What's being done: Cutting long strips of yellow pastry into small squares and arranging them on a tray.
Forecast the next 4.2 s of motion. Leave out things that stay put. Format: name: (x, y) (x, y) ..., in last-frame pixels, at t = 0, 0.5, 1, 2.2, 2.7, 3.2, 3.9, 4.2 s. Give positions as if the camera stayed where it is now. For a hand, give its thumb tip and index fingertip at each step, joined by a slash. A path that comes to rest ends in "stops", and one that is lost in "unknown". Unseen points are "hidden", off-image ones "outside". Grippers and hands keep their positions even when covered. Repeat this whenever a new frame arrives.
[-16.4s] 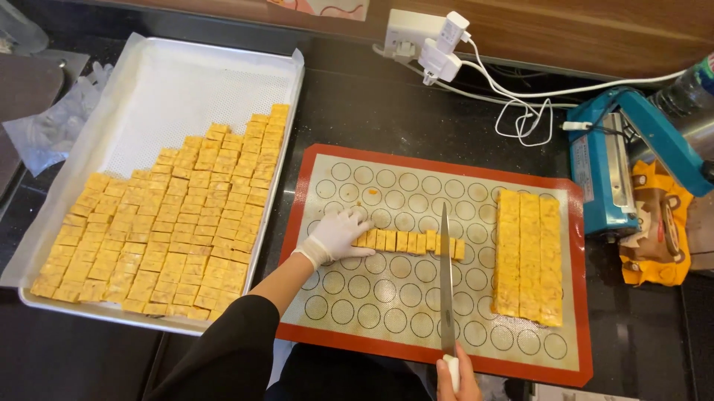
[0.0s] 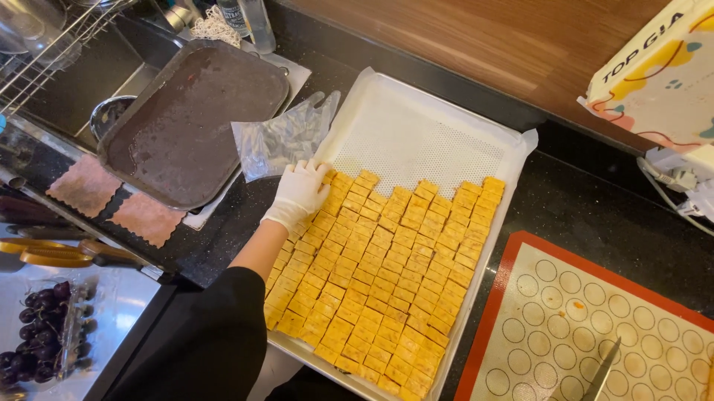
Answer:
yellow pastry strip: hidden outside outside hidden outside (611, 389) (597, 381) (580, 375)
left hand: (329, 188)/(327, 176) (331, 175)/(332, 169) (462, 205)/(465, 178) unknown

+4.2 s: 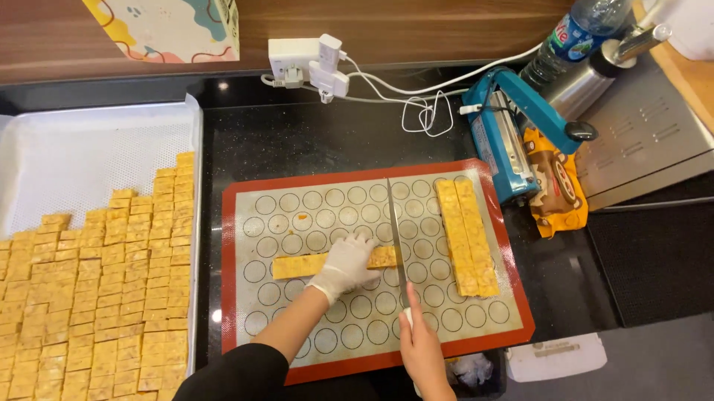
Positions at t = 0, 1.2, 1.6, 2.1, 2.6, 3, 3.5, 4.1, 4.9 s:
long knife with white handle: (399, 263) (386, 259) (381, 243) (384, 278) (405, 265) (419, 265) (377, 258) (374, 251) (372, 241)
right hand: (403, 316)/(412, 283) (386, 312)/(395, 280) (379, 290)/(387, 256) (384, 327)/(391, 290) (403, 310)/(415, 280) (420, 320)/(432, 289) (376, 306)/(384, 275) (373, 303)/(383, 272) (370, 292)/(377, 258)

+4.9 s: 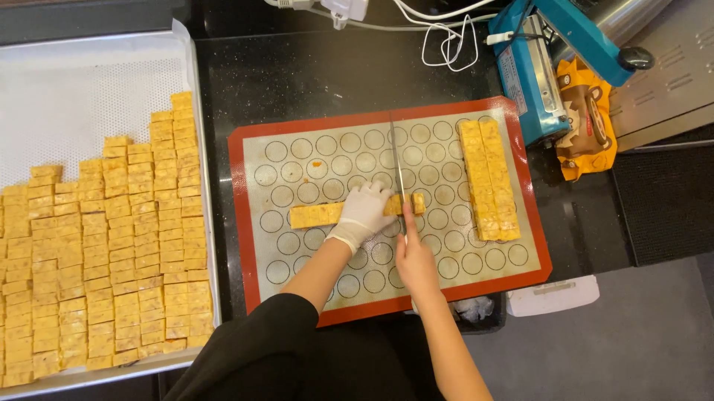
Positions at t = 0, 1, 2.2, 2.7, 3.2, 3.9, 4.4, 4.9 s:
long knife with white handle: (400, 186) (392, 200) (385, 218) (377, 185) (388, 234) (373, 215) (362, 180) (377, 237)
left hand: (392, 219)/(389, 195) (385, 221)/(383, 198) (378, 221)/(372, 196) (376, 224)/(372, 201) (372, 226)/(368, 195) (365, 224)/(361, 197) (364, 225)/(361, 203) (361, 227)/(358, 196)
right hand: (399, 238)/(405, 204) (392, 251)/(398, 219) (388, 273)/(395, 239) (377, 231)/(382, 198) (390, 288)/(399, 253) (377, 272)/(385, 238) (368, 229)/(373, 197) (380, 290)/(389, 255)

